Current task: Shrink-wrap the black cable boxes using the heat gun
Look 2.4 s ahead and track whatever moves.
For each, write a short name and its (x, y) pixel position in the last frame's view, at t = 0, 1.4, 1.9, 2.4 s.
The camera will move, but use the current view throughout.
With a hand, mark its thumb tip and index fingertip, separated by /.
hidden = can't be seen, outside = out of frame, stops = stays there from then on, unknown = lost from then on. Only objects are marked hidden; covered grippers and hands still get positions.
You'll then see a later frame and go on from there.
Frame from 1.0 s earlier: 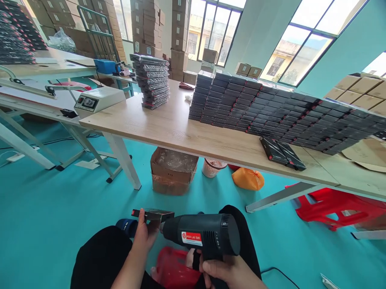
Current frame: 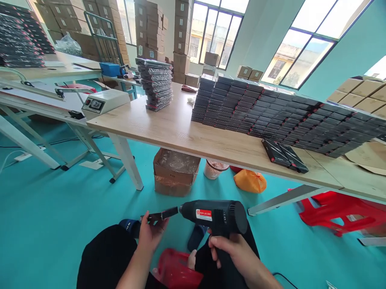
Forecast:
black heat gun: (218, 218) (216, 236) (210, 201) (201, 230)
black cable box: (160, 216) (162, 222) (169, 231) (165, 230)
left hand: (150, 212)/(151, 215) (159, 223)/(158, 220) (164, 227)/(164, 220) (161, 224)/(157, 222)
right hand: (210, 238)/(207, 244) (212, 260)/(207, 264) (204, 222)/(203, 221) (211, 260)/(210, 259)

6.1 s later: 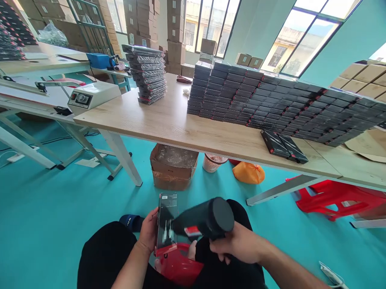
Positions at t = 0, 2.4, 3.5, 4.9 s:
black heat gun: (205, 221) (222, 214) (224, 216) (221, 206)
black cable box: (166, 223) (156, 218) (166, 222) (169, 212)
left hand: (162, 211)/(164, 204) (151, 215)/(152, 207) (159, 217)/(160, 214) (165, 217)/(167, 208)
right hand: (215, 251)/(217, 252) (220, 230)/(214, 229) (217, 236)/(213, 237) (218, 227)/(216, 225)

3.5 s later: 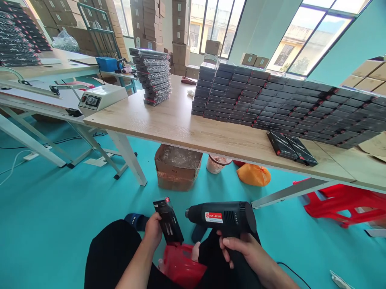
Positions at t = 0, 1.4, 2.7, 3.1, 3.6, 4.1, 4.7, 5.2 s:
black heat gun: (227, 218) (224, 208) (217, 207) (220, 209) (207, 209) (211, 244) (198, 219) (204, 198)
black cable box: (169, 222) (172, 212) (172, 213) (172, 212) (167, 221) (161, 218) (165, 226) (166, 228)
left hand: (161, 217)/(163, 214) (168, 217)/(170, 208) (166, 221)/(170, 210) (167, 219)/(169, 210) (160, 212)/(162, 206) (155, 207)/(159, 206) (162, 208)/(169, 206) unknown
right hand: (220, 238)/(216, 239) (221, 229)/(219, 227) (215, 229)/(213, 227) (217, 226)/(214, 225) (207, 238)/(205, 232) (218, 276)/(214, 270) (206, 246)/(203, 243) (200, 223)/(200, 221)

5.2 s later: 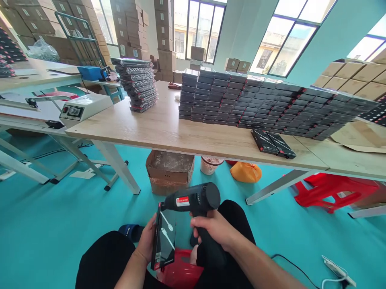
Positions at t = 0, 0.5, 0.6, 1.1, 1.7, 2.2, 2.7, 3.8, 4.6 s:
black heat gun: (196, 200) (196, 200) (205, 196) (191, 200) (198, 232) (210, 216) (203, 198) (192, 241) (201, 226)
black cable box: (162, 234) (163, 236) (165, 235) (163, 239) (155, 224) (159, 226) (163, 235) (160, 231) (164, 219)
right hand: (194, 224)/(194, 222) (195, 218)/(195, 217) (198, 215)/(199, 214) (195, 226)/(196, 224) (198, 258)/(198, 263) (203, 240)/(202, 241) (200, 220)/(199, 218) (207, 265)/(206, 260) (201, 256)/(198, 255)

